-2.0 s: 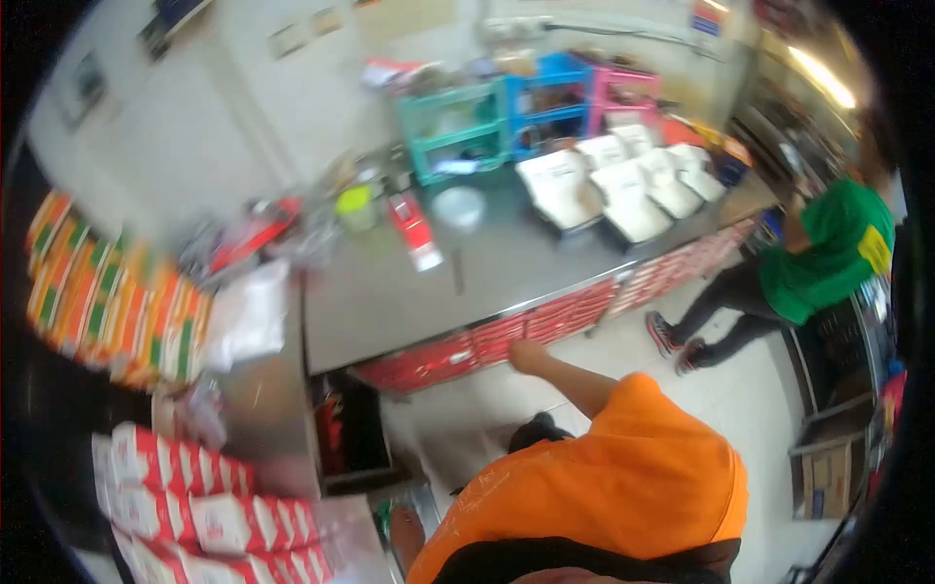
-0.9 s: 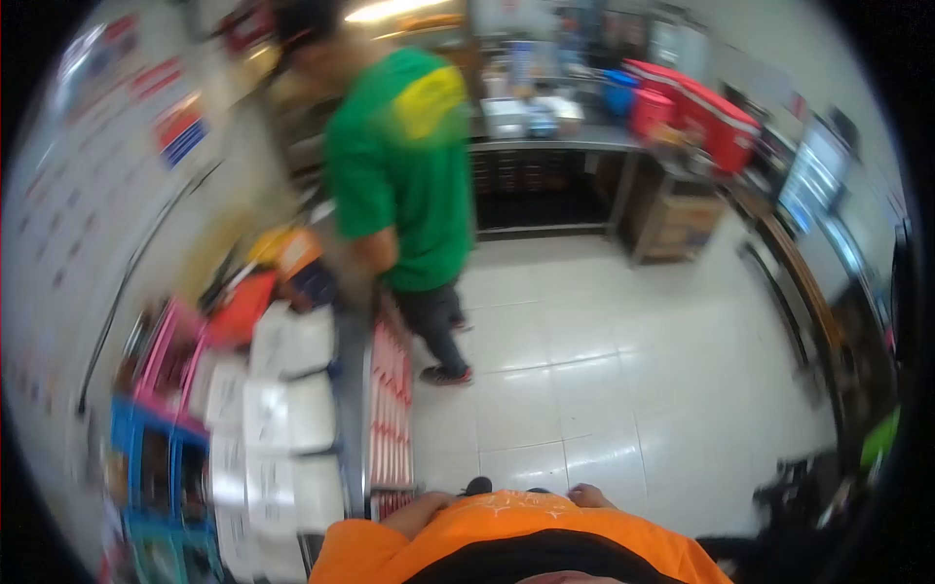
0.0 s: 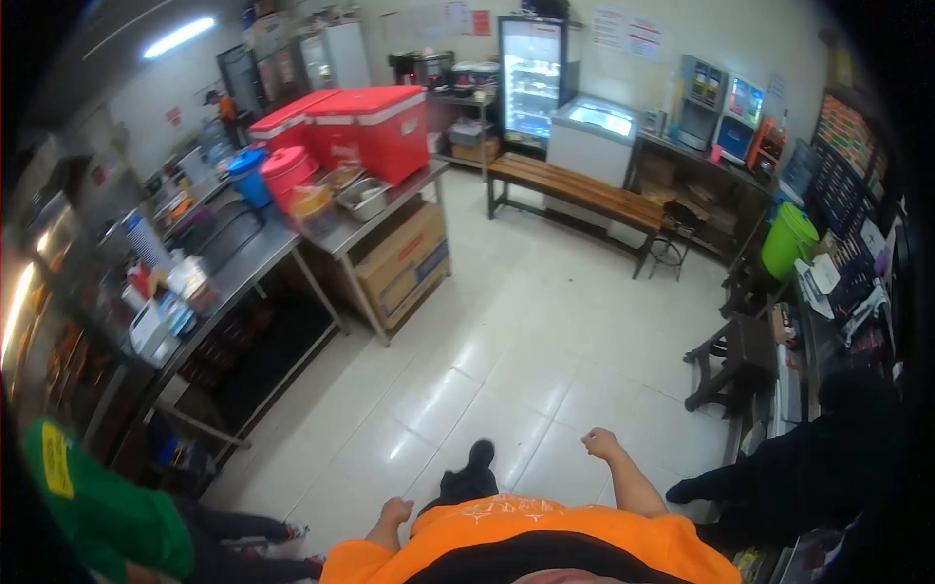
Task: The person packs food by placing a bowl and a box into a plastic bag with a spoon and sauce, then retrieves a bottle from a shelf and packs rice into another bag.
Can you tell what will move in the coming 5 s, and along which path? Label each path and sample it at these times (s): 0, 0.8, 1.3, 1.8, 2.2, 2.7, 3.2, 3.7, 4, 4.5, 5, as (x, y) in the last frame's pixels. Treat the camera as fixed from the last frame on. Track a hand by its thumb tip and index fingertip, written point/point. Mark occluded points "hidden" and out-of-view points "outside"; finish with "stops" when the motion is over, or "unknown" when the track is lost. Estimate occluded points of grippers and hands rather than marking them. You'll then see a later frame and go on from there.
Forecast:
left hand: (413, 504)/(405, 511) (499, 245)/(491, 247) (473, 244)/(469, 250) (460, 136)/(462, 140) (422, 128)/(426, 130) (378, 123)/(379, 130) (342, 116)/(343, 118) (309, 114)/(309, 115) (295, 121)/(295, 124) (276, 129)/(276, 131) (262, 129)/(261, 131)
right hand: (582, 441)/(587, 441) (615, 300)/(619, 309) (562, 179)/(563, 182) (522, 159)/(526, 162) (444, 121)/(446, 122) (398, 117)/(397, 119) (355, 115)/(357, 117) (326, 120)/(328, 120) (310, 116)/(312, 117) (294, 118)/(295, 119) (298, 121)/(300, 122)

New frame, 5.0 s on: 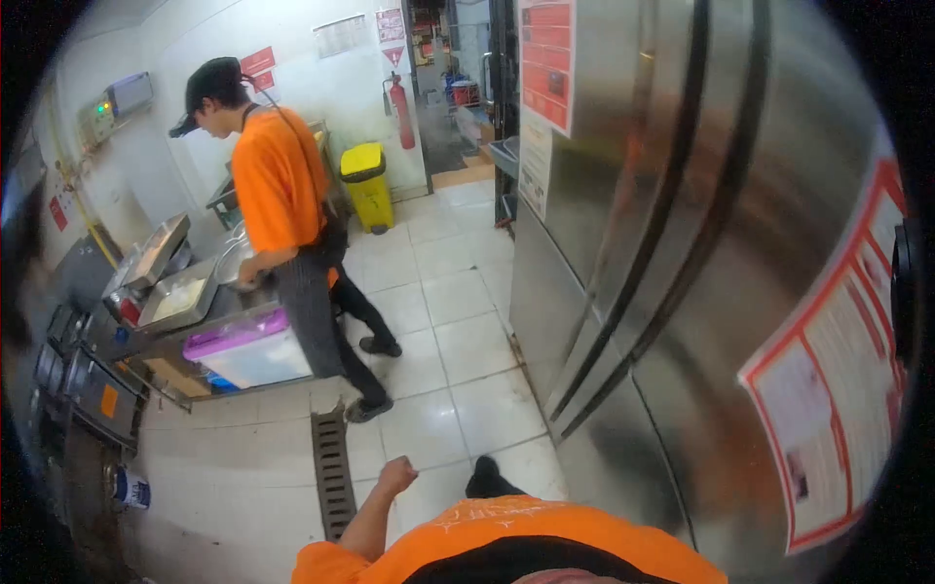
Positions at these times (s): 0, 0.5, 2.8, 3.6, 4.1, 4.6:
yellow plastic bottle: hidden hidden (517, 25) (464, 141) (430, 152) (407, 296)
blue bottle cap with loop: hidden hidden (503, 2) (461, 127) (418, 132) (349, 274)
left hand: (415, 478)/(408, 474) (388, 430)/(377, 439) (477, 163)/(476, 165) (454, 144)/(473, 146) (432, 152)/(426, 171) (410, 283)/(395, 315)
right hand: (598, 524)/(600, 526) (487, 248)/(489, 251) (502, 26)/(517, 23) (460, 130)/(467, 140) (419, 136)/(430, 148) (359, 289)/(342, 305)

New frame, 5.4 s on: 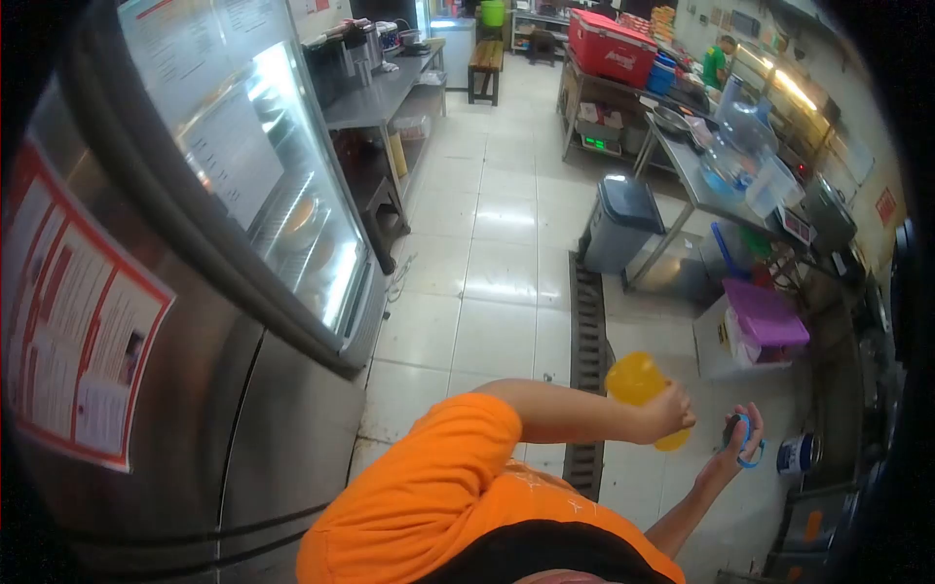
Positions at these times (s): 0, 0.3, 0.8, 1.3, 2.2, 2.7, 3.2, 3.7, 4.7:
yellow plastic bottle: (649, 400) (585, 244) (431, 131) (385, 88) (381, 80) stops
blue bottle cap with loop: (744, 437) (699, 301) (592, 168) (467, 87) (408, 73) stops
crumpled white paper scrap: hidden hidden hidden (380, 64) (380, 64) (380, 64) (376, 64) (375, 63) (446, 80)
left hand: (651, 429)/(685, 411) (593, 250)/(593, 217) (446, 125)/(423, 118) (397, 78)/(379, 77) (398, 35)/(385, 28) (374, 52)/(364, 50) unknown
right hand: (746, 420)/(751, 406) (694, 287)/(705, 286) (581, 157)/(587, 164) (464, 84)/(468, 76) (414, 66)/(405, 60) (405, 58)/(401, 55) (381, 66)/(379, 67) (379, 62)/(376, 62) (450, 82)/(449, 83)

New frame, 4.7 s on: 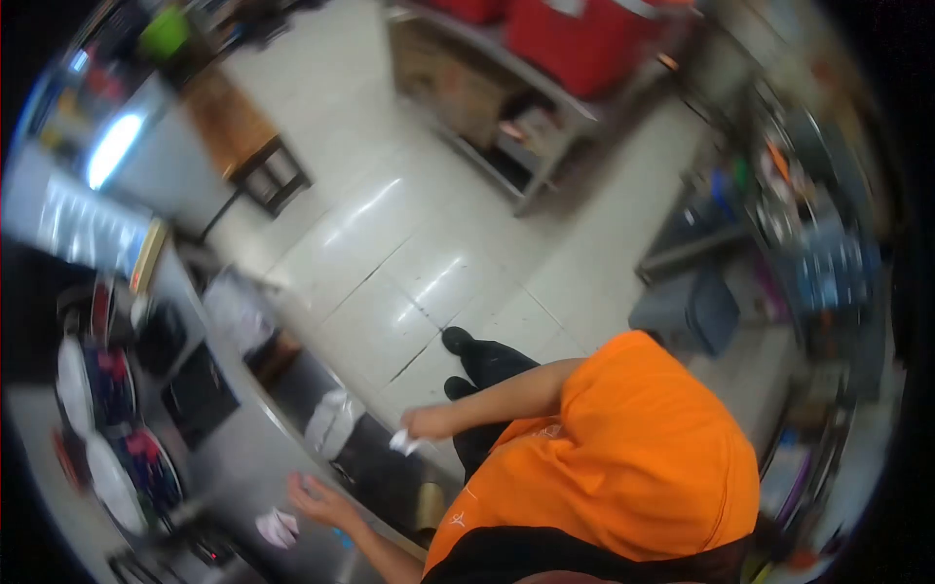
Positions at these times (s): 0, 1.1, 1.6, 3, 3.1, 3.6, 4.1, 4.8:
crumpled white paper scrap: (402, 441) (735, 399) (737, 389) hidden hidden hidden hidden hidden
left hand: (306, 478)/(294, 475) (633, 389)/(617, 384) (665, 368)/(649, 366) (530, 493)/(529, 494) (520, 492)/(524, 489) (328, 416)/(328, 417) (270, 436)/(273, 441) (262, 445)/(259, 447)
right hand: (419, 439)/(417, 440) (731, 408)/(728, 406) (737, 389)/(734, 389) (563, 437)/(561, 429) (547, 449)/(543, 444) (338, 393)/(336, 393) (354, 362)/(352, 362) (350, 371)/(349, 371)

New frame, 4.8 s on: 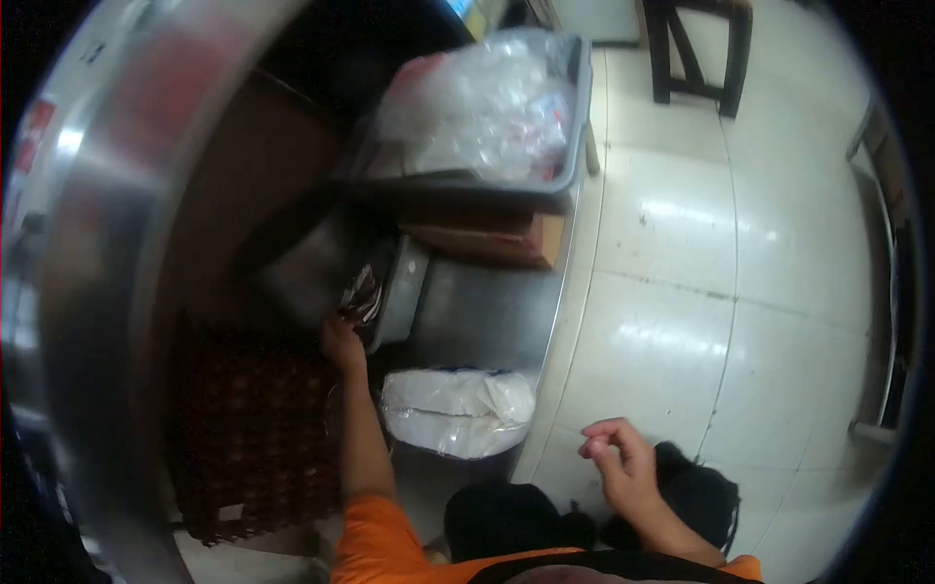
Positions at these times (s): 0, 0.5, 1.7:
brown foil packet: (361, 298) (512, 572) hidden
left hand: (338, 313)/(336, 308) (428, 560)/(438, 555) unknown
right hand: (593, 445)/(590, 436) (547, 577)/(547, 533) unknown

